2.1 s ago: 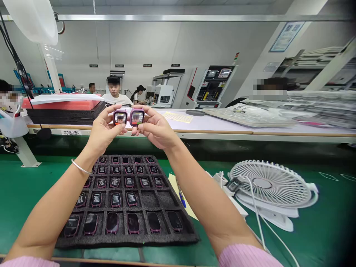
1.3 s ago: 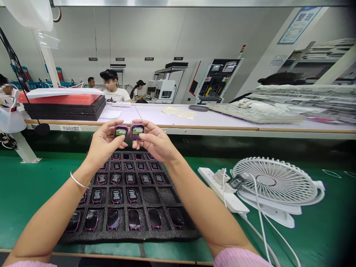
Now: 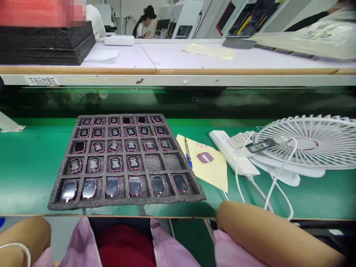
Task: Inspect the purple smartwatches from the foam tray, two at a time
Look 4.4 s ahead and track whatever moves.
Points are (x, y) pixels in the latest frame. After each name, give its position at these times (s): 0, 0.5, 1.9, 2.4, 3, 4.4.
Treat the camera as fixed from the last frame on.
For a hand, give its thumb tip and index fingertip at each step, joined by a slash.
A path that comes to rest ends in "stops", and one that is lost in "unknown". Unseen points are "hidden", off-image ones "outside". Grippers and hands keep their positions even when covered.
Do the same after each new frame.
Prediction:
purple smartwatch: (69, 191) (69, 191) hidden (69, 191) (78, 166) (114, 146)
purple smartwatch: (90, 188) (90, 188) (90, 188) (90, 188) (106, 182) (131, 145)

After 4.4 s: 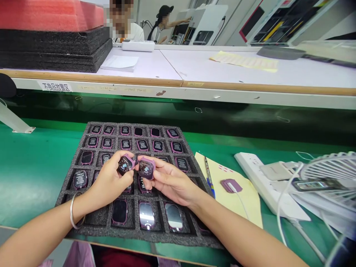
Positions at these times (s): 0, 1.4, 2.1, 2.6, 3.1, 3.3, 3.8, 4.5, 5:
left hand: (131, 170)/(134, 158) (130, 169)/(130, 155) (130, 170)/(130, 155) (133, 169)/(131, 153) (131, 156)/(131, 153) (132, 160)/(131, 154) (137, 168)/(134, 158) stops
right hand: (152, 173)/(139, 158) (158, 173)/(143, 158) (159, 174)/(145, 158) (158, 169)/(144, 155) (154, 159)/(146, 153) (151, 164)/(145, 154) (148, 168)/(145, 156) (148, 171)/(144, 155) (147, 173)/(146, 156)

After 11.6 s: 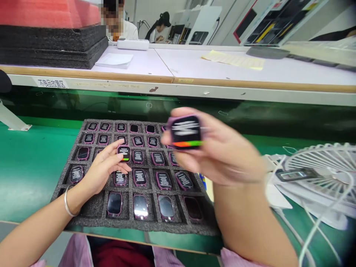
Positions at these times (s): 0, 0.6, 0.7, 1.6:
purple smartwatch: (186, 132) (140, 145) stops
right hand: (170, 134)/(158, 122) (139, 154)/(134, 137) (139, 154)/(136, 136) (137, 154)/(135, 138)

